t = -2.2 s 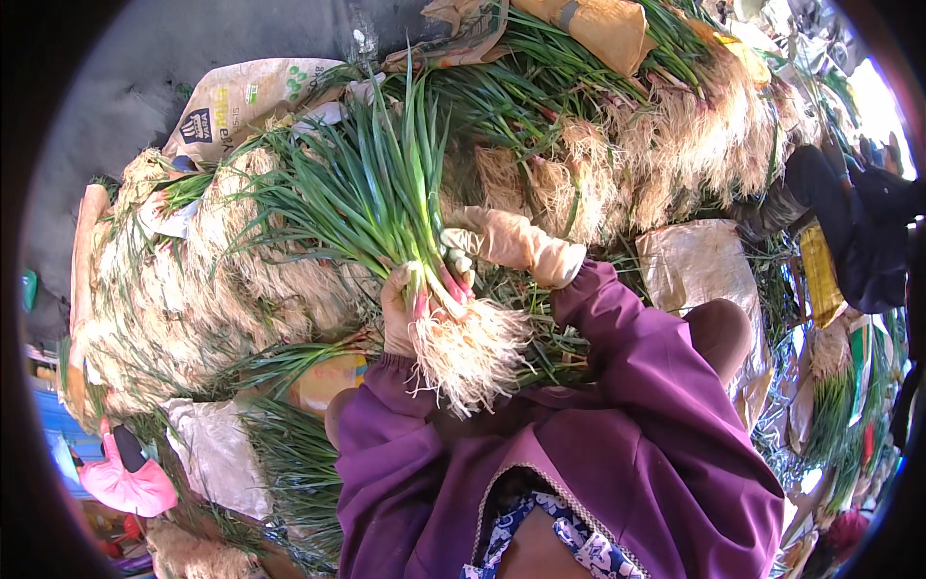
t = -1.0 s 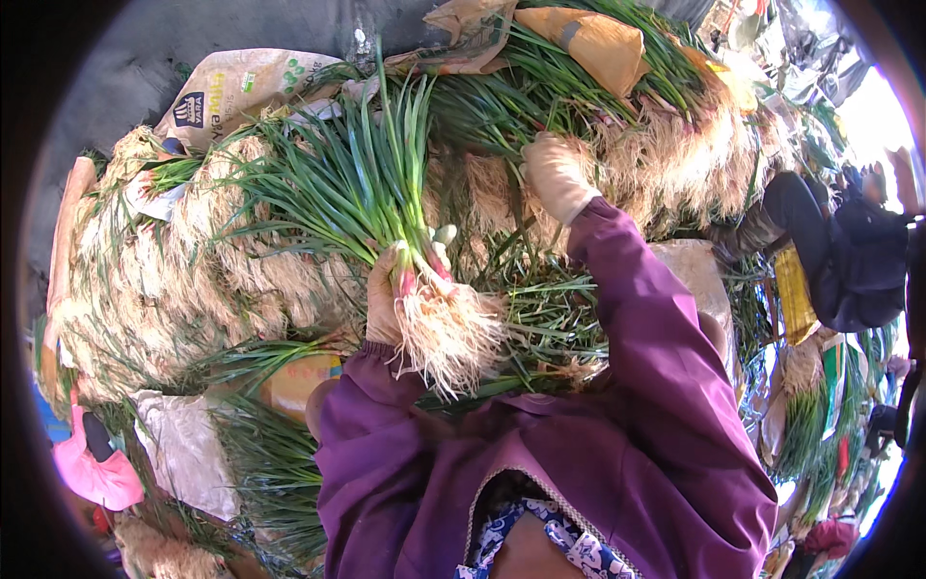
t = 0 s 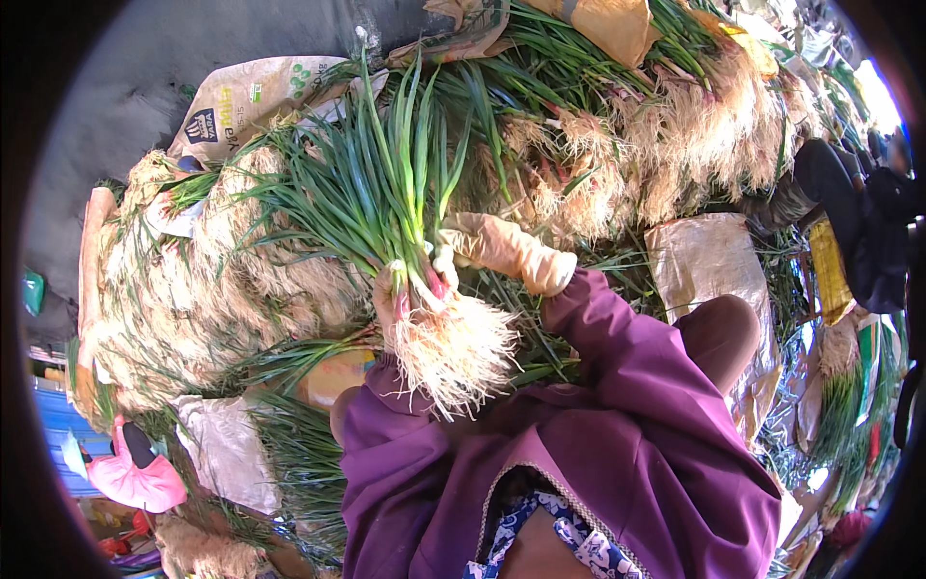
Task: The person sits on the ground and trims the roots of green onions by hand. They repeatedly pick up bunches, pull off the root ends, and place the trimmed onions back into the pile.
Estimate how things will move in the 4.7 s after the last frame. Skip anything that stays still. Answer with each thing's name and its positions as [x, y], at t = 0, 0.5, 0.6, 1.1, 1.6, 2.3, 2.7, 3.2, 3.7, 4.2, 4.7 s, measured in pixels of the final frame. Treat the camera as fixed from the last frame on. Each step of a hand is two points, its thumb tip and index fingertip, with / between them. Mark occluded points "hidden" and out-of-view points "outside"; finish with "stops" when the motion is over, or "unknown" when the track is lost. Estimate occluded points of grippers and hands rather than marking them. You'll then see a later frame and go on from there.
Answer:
large bunch of green onions: [401, 243] [407, 250] [403, 247] [403, 251] [403, 248] [420, 242] [407, 241] [375, 233] [401, 237] [407, 251] [408, 253]
single green onion: [496, 156] [496, 156] [496, 156] [496, 156] [489, 204] [448, 226] hidden hidden hidden hidden hidden
thin green onion: hidden hidden hidden hidden hidden hidden hidden [482, 189] [502, 260] [502, 260] hidden
left hand: [391, 266]/[428, 251] [390, 275]/[420, 254] [388, 278]/[417, 262] [378, 273]/[422, 247] [390, 265]/[429, 242] [409, 269]/[442, 260] [396, 263]/[444, 250] [363, 250]/[391, 218] [391, 253]/[425, 242] [391, 264]/[429, 246] [388, 272]/[418, 255]
right hand: [436, 246]/[434, 231] [439, 221]/[439, 236] [434, 222]/[430, 232] [533, 298]/[526, 316] [497, 255]/[501, 244] [457, 225]/[464, 233] [510, 270]/[509, 286] [536, 237]/[537, 234] [511, 194]/[525, 190] [506, 232]/[511, 232] [476, 264]/[477, 249]

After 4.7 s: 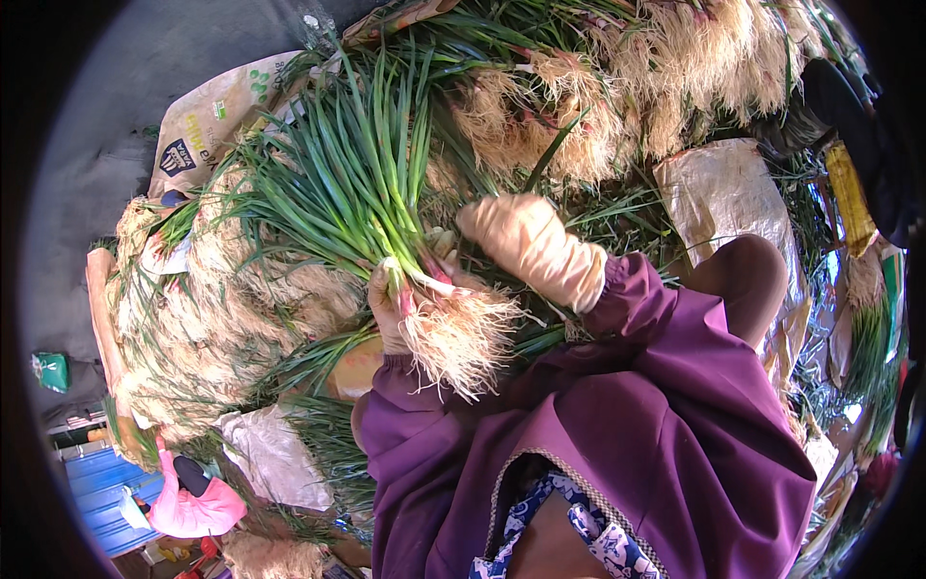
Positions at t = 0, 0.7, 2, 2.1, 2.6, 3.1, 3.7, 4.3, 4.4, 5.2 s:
large bunch of green onions: [394, 242] [384, 249] [417, 254] [416, 252] [402, 254] [397, 239] [92, 244] [161, 440] [172, 452] [393, 466]
left hand: [376, 267]/[406, 241] [377, 274]/[415, 250] [410, 271]/[453, 255] [405, 274]/[451, 261] [380, 277]/[439, 265] [376, 241]/[420, 216] unknown
right hand: [468, 240]/[466, 223] [487, 245]/[494, 255] [483, 257]/[488, 233] [454, 254]/[454, 231] [420, 242]/[424, 231] [504, 203]/[473, 210] [472, 279]/[454, 247] [246, 436]/[238, 423] [248, 459]/[238, 448] [509, 293]/[512, 284]

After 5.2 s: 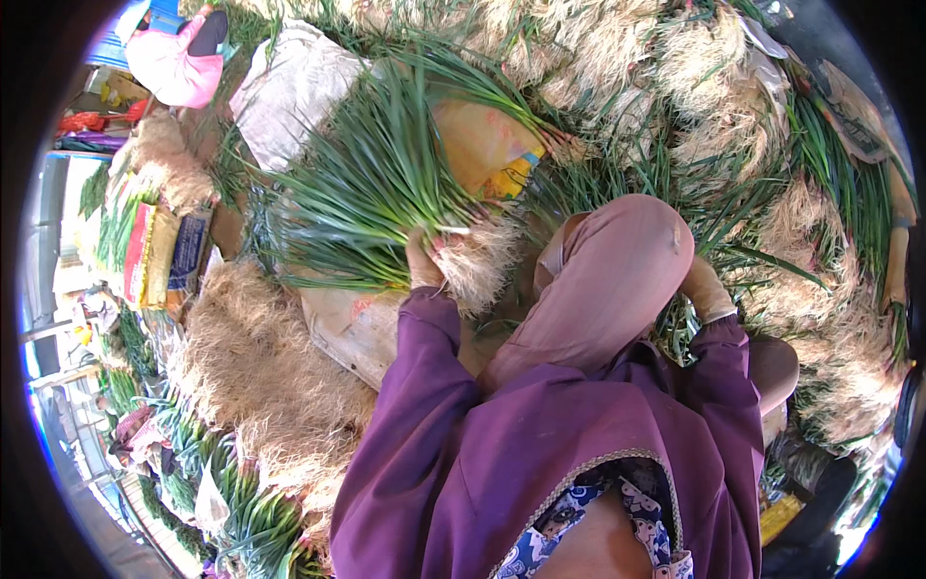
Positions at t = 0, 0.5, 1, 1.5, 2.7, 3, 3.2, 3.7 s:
large bunch of green onions: [408, 217] [415, 242] [414, 242] [418, 231] hidden hidden hidden hidden
small bunch of green onions: hidden hidden hidden hidden [825, 197] [768, 165] stops
left hand: [418, 223]/[429, 221] [413, 260]/[427, 268] [417, 266]/[402, 266] [447, 271]/[443, 267] [790, 201]/[786, 220] [771, 178]/[767, 194] [772, 182]/[768, 197] [770, 173]/[768, 193]
right hand: [662, 263]/[664, 262] [633, 293]/[636, 293] [630, 309]/[633, 308] [644, 308]/[646, 304] [821, 224]/[820, 240] [790, 237]/[792, 237] [765, 171]/[753, 171] [784, 187]/[794, 174]

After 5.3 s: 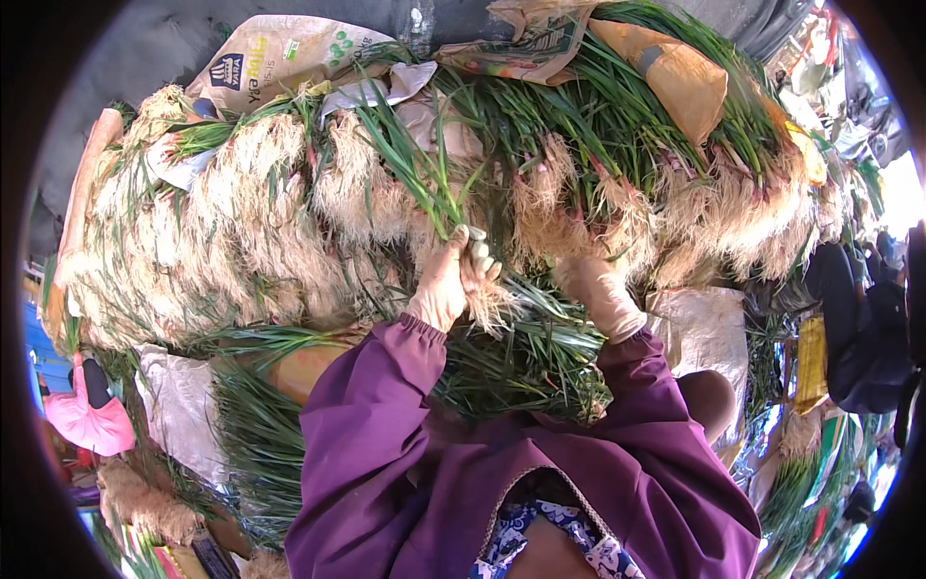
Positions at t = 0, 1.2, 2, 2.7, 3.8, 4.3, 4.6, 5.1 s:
small bunch of green onions: [447, 224] [478, 241] [478, 243] [480, 249] [480, 220] [484, 254] [475, 254] [470, 257]
clump of a few green onions: hidden hidden hidden hidden [587, 156] [512, 228] [515, 209] [501, 202]
left hand: [460, 223]/[476, 237] [498, 244]/[506, 256] [468, 235]/[500, 266] [449, 220]/[514, 251] [510, 215]/[526, 220] [516, 253]/[520, 261] [506, 251]/[510, 261] [497, 256]/[512, 263]
right hand: [562, 259]/[565, 261] [522, 226]/[512, 221] [505, 265]/[501, 252] [518, 243]/[504, 241] [605, 170]/[593, 167] [542, 233]/[532, 229] [515, 236]/[517, 230] [501, 225]/[490, 228]

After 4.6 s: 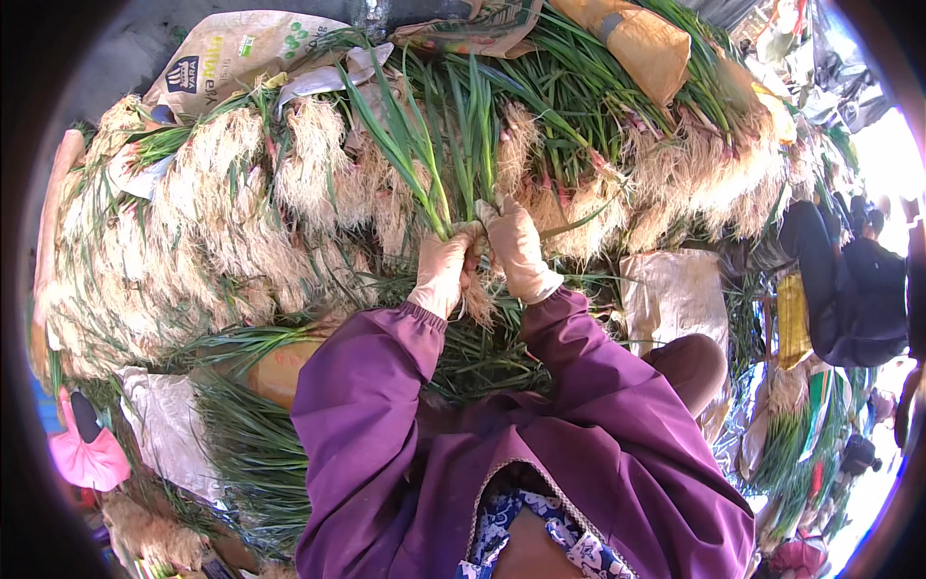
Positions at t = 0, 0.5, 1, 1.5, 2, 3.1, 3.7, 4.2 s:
small bunch of green onions: [443, 229] [438, 233] [397, 185] [452, 213] [455, 191] [438, 235] [416, 209] [414, 207]
clump of a few green onions: [480, 181] [466, 174] [503, 246] hidden hidden hidden hidden hidden
left hand: [474, 223]/[479, 234] [466, 229]/[481, 235] [407, 179]/[432, 186] [475, 222]/[479, 223] [488, 182]/[499, 184] [461, 232]/[468, 237] [431, 207]/[439, 201] [432, 205]/[436, 203]
right hand: [483, 209]/[484, 202] [467, 198]/[457, 202] [512, 301]/[510, 294] [477, 218]/[477, 208] [595, 151]/[602, 149] [487, 178]/[469, 184] [526, 326]/[521, 317] [525, 173]/[513, 176]

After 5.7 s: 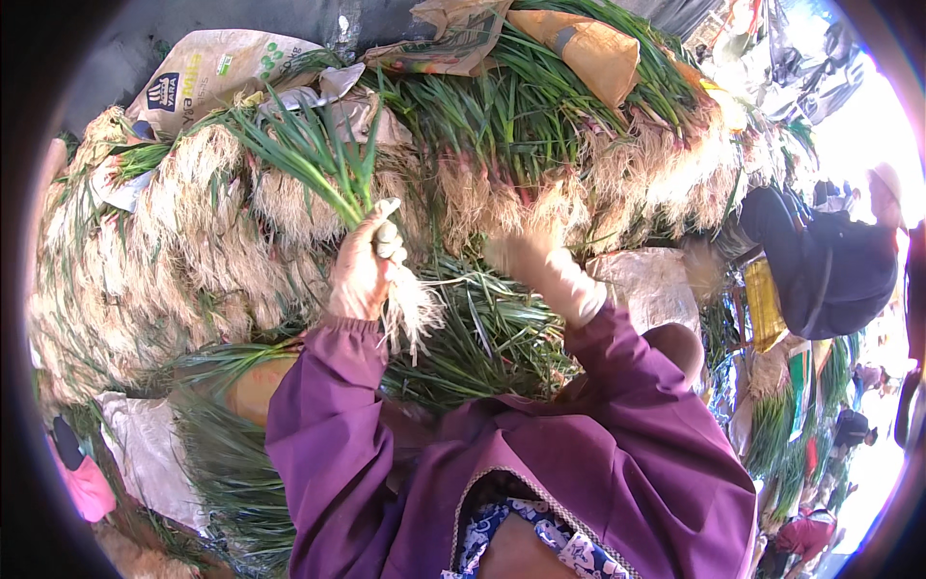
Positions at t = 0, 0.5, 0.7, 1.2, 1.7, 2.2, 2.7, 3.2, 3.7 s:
small bunch of green onions: [359, 217] [404, 211] [399, 227] [387, 238] [384, 239] [378, 204] [386, 217] [390, 233] [388, 235]
left hand: [376, 205]/[387, 207] [436, 207]/[441, 210] [431, 223]/[431, 224] [415, 238]/[415, 243] [407, 234]/[410, 233] [398, 193]/[403, 192] [416, 214]/[422, 217] [417, 240]/[412, 236] [411, 235]/[416, 239]
right hand: [494, 261]/[495, 255] [457, 212]/[468, 207] [469, 233]/[475, 229] [428, 205]/[419, 206] [462, 238]/[455, 244] [471, 163]/[474, 161] [469, 204]/[461, 211] [418, 197]/[411, 198] [422, 197]/[418, 194]

